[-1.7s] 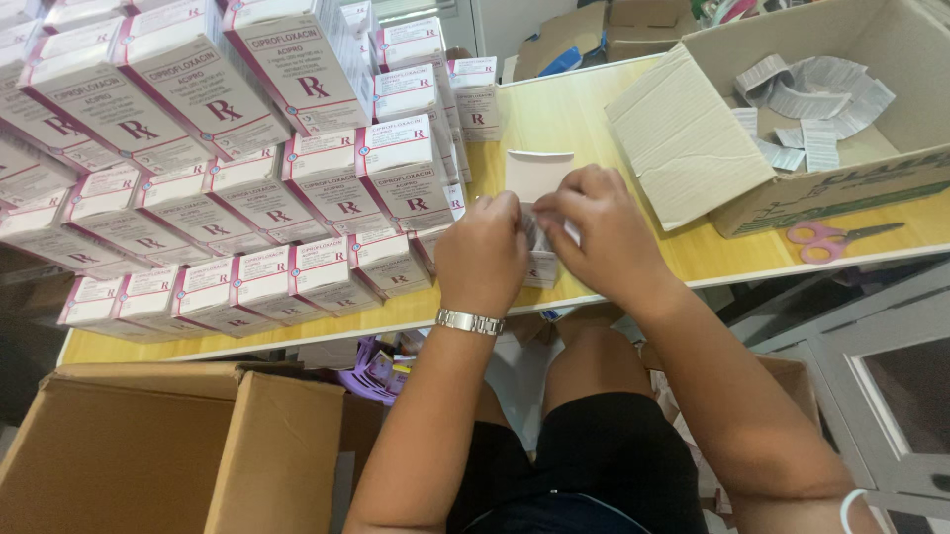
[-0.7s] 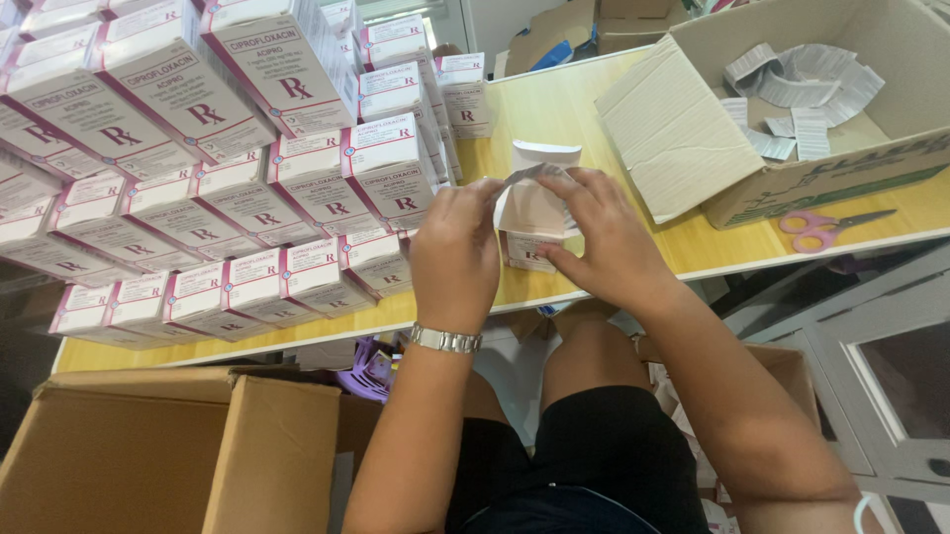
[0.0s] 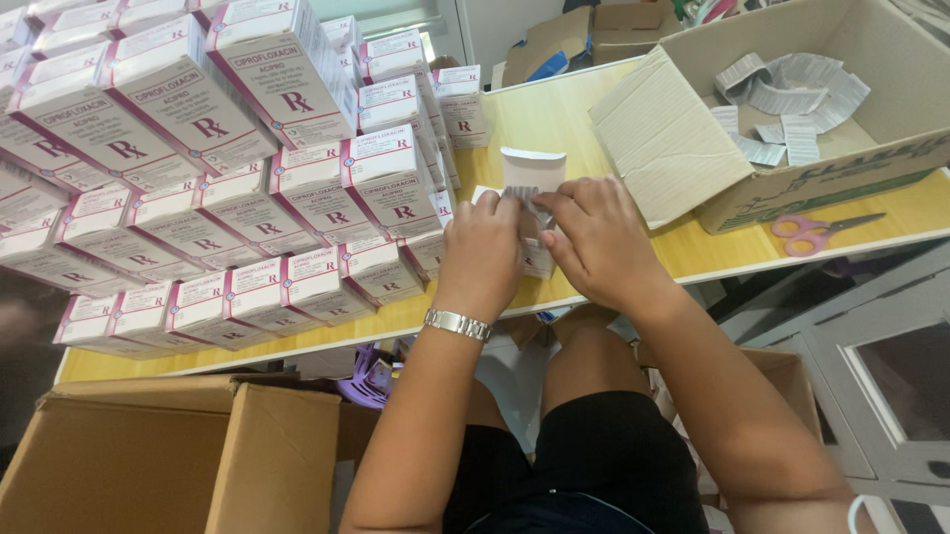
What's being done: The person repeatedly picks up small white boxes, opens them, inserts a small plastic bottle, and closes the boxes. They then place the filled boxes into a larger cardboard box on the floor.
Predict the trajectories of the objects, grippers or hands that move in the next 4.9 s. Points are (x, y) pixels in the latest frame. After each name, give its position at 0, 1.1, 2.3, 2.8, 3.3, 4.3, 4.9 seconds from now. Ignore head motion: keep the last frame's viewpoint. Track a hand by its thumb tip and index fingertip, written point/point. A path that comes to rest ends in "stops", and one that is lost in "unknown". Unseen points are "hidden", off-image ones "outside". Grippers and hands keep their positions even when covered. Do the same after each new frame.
printed paper leaflet: (524, 200) (528, 214) hidden hidden hidden (518, 220) hidden
clear plastic bottle: hidden hidden hidden hidden hidden (591, 222) (545, 208)
left hand: (511, 235)/(514, 210) (520, 264)/(509, 221) unknown
right hand: (548, 237)/(544, 202) (538, 258)/(554, 203) outside/(222, 510) outside outside (564, 267)/(609, 200) (536, 224)/(532, 183)

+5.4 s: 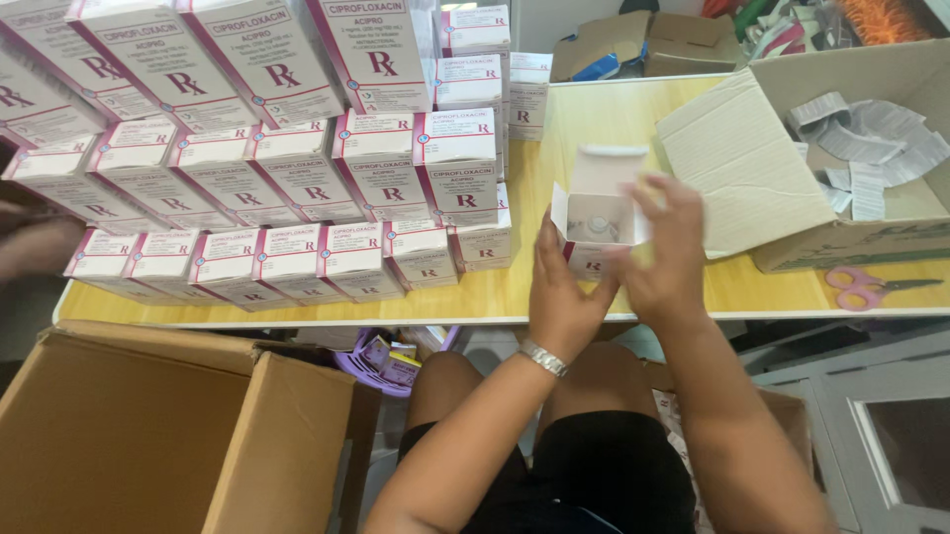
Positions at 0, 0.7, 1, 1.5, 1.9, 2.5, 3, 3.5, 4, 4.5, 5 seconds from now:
small white and pink medicine box: (600, 237) (600, 239) (600, 239) (597, 238) (595, 203) (530, 135) stops
printed paper leaflet: hidden hidden hidden hidden hidden hidden hidden (830, 117) (599, 219) (613, 222) (613, 222)
left hand: (624, 264)/(547, 205) (602, 270)/(553, 199) (602, 273)/(557, 197) (601, 270)/(591, 221) (590, 261)/(562, 211) (590, 266)/(578, 236) (594, 266)/(583, 238) (591, 260)/(580, 236) (578, 261)/(555, 195) (659, 359)/(665, 350) (740, 417)/(735, 410)
right hand: (619, 248)/(635, 199) (624, 254)/(600, 226) (610, 234)/(602, 220) (609, 243)/(600, 226) (593, 216)/(599, 190) (536, 182)/(562, 101) (815, 150)/(821, 145) (869, 114)/(885, 80) (629, 286)/(626, 272) (780, 392)/(787, 387) (685, 502)/(707, 490)

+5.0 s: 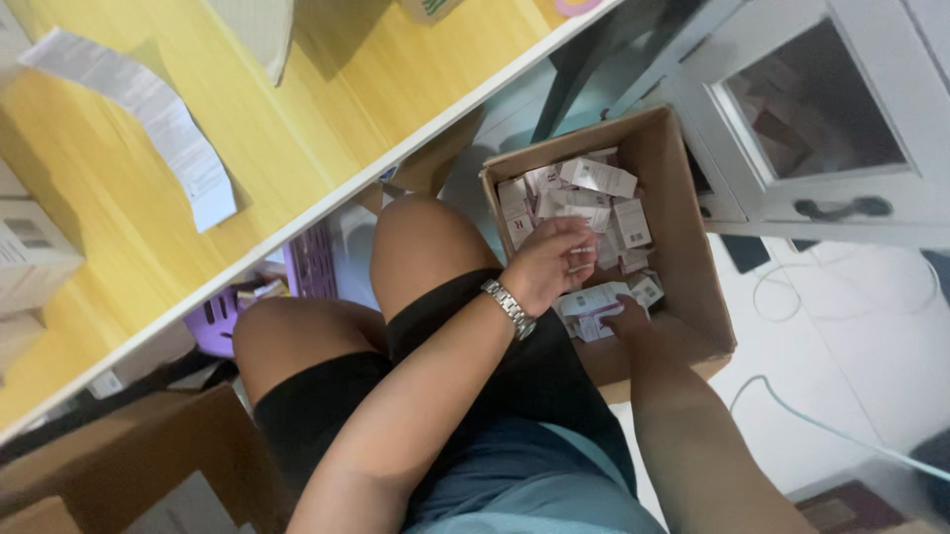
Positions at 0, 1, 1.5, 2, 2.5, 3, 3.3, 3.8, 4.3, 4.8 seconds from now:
small white and pink medicine box: hidden hidden hidden hidden hidden hidden (601, 195) (615, 265) (381, 369) (338, 440)
left hand: (580, 239)/(579, 226) (576, 233)/(578, 226) (570, 235)/(573, 226) (569, 234)/(570, 226) (553, 228)/(555, 216) (546, 228)/(540, 213) (566, 226)/(527, 197) (558, 350)/(500, 227) (383, 430)/(279, 282) (354, 526)/(294, 405)
right hand: (597, 307)/(618, 282) (579, 267)/(582, 247) (610, 262)/(614, 244) (572, 242)/(577, 228) (575, 260)/(578, 239) (548, 236)/(547, 227) (645, 209)/(645, 205) (679, 192)/(659, 184) (479, 314)/(448, 255) (362, 477)/(356, 390)

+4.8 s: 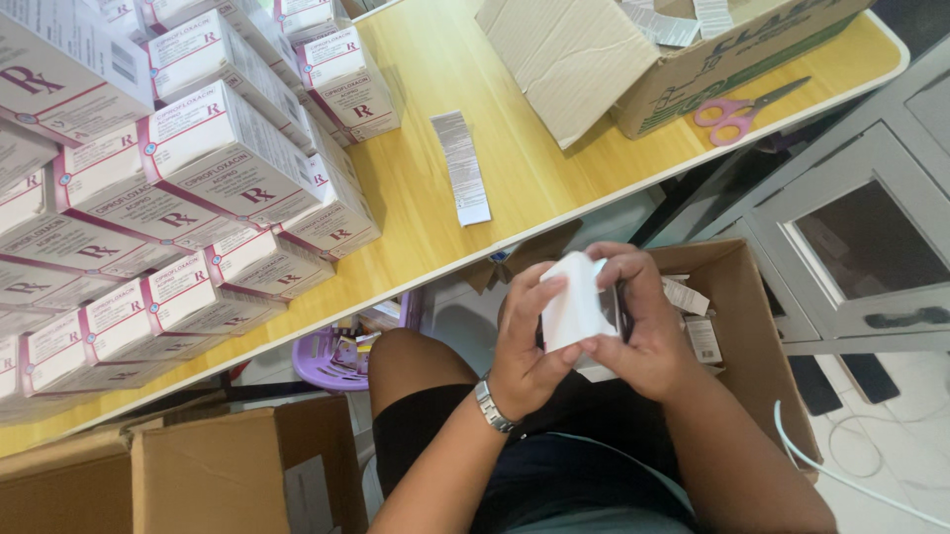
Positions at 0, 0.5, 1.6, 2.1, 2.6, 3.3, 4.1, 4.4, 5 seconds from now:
printed paper leaflet: (462, 166) (462, 166) (462, 166) (462, 166) (462, 166) (462, 166) (465, 167) (519, 181) (419, 174)
small white and pink medicine box: (580, 309) (575, 327) (566, 272) (530, 250) (435, 270) (443, 272) (379, 273) (412, 201) (437, 199)
left hand: (587, 358)/(559, 284) (574, 377)/(570, 297) (549, 324)/(497, 252) (513, 314)/(453, 281) (426, 310)/(405, 279) (451, 338)/(416, 266) (434, 294)/(315, 224) (469, 224)/(347, 176) (482, 201)/(363, 184)
right hand: (583, 342)/(595, 282) (574, 374)/(576, 279) (584, 327)/(623, 219) (519, 305)/(551, 190) (454, 333)/(449, 246) (483, 249)/(447, 235) (477, 281)/(456, 202) (529, 222)/(518, 208) (434, 184)/(427, 164)

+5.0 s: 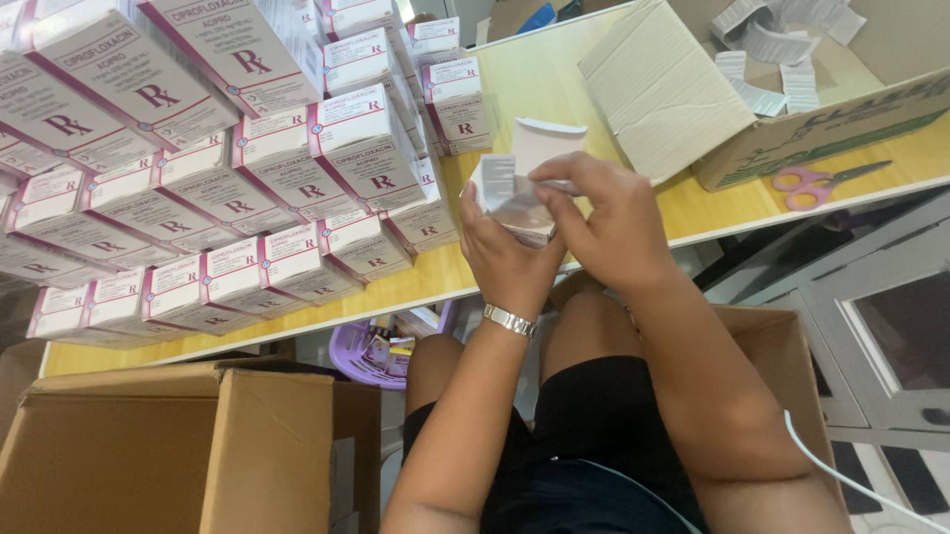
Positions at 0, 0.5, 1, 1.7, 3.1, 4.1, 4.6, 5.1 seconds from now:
printed paper leaflet: (512, 184) (524, 199) (548, 172) (547, 182) (535, 213) (535, 193) stops
small white and pink medicine box: (527, 208) (523, 210) (537, 224) (541, 221) (535, 206) (539, 190) stops
left hand: (565, 216)/(470, 184) (560, 229)/(489, 186) (566, 252)/(495, 184) (526, 217)/(503, 182) (547, 238)/(525, 219) (533, 225)/(500, 176) (449, 324)/(393, 317) (98, 354)/(78, 363)
right hand: (545, 190)/(543, 173) (544, 179)/(543, 170) (597, 138)/(586, 129) (565, 171)/(579, 149) (557, 160)/(558, 147) (552, 184)/(580, 122) (433, 221)/(452, 211) outside

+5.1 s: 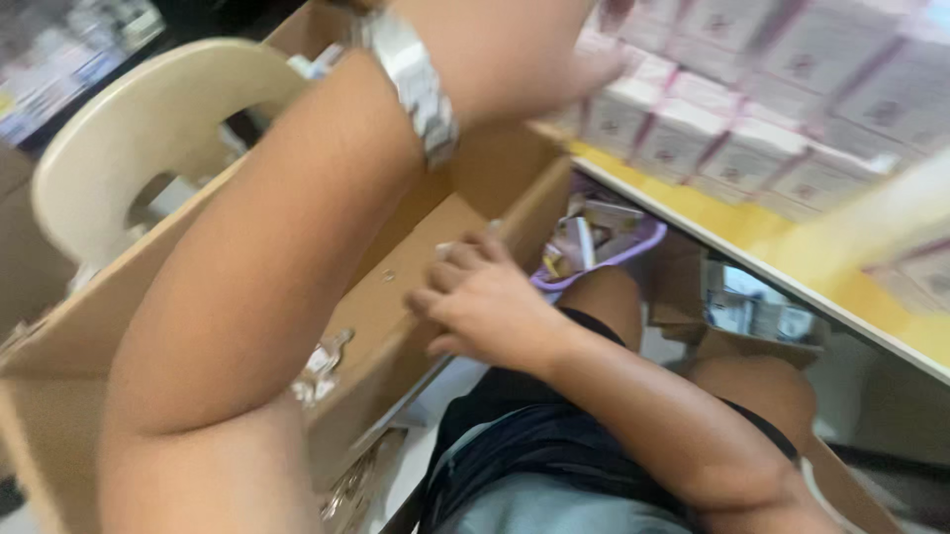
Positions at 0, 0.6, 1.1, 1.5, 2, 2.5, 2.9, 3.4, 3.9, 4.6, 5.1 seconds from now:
small white and pink medicine box: (917, 267) (917, 267) (917, 267) (917, 267) (917, 267) (940, 268) (930, 294) (928, 289) outside outside outside
clear plastic bottle: hidden hidden (420, 322) (463, 189) (945, 351) outside outside outside outside outside hidden
left hand: (615, 51)/(580, 46) (408, 331)/(404, 274) (420, 321)/(421, 298) (457, 208)/(454, 153) outside (945, 320)/outside (920, 336)/outside (915, 332)/outside (909, 339)/outside (921, 330)/outside (920, 330)/outside
right hand: (438, 352)/(413, 299) (467, 374)/(450, 342) (470, 398)/(458, 342) (502, 346)/(503, 279) (920, 350)/outside outside outside outside outside outside outside

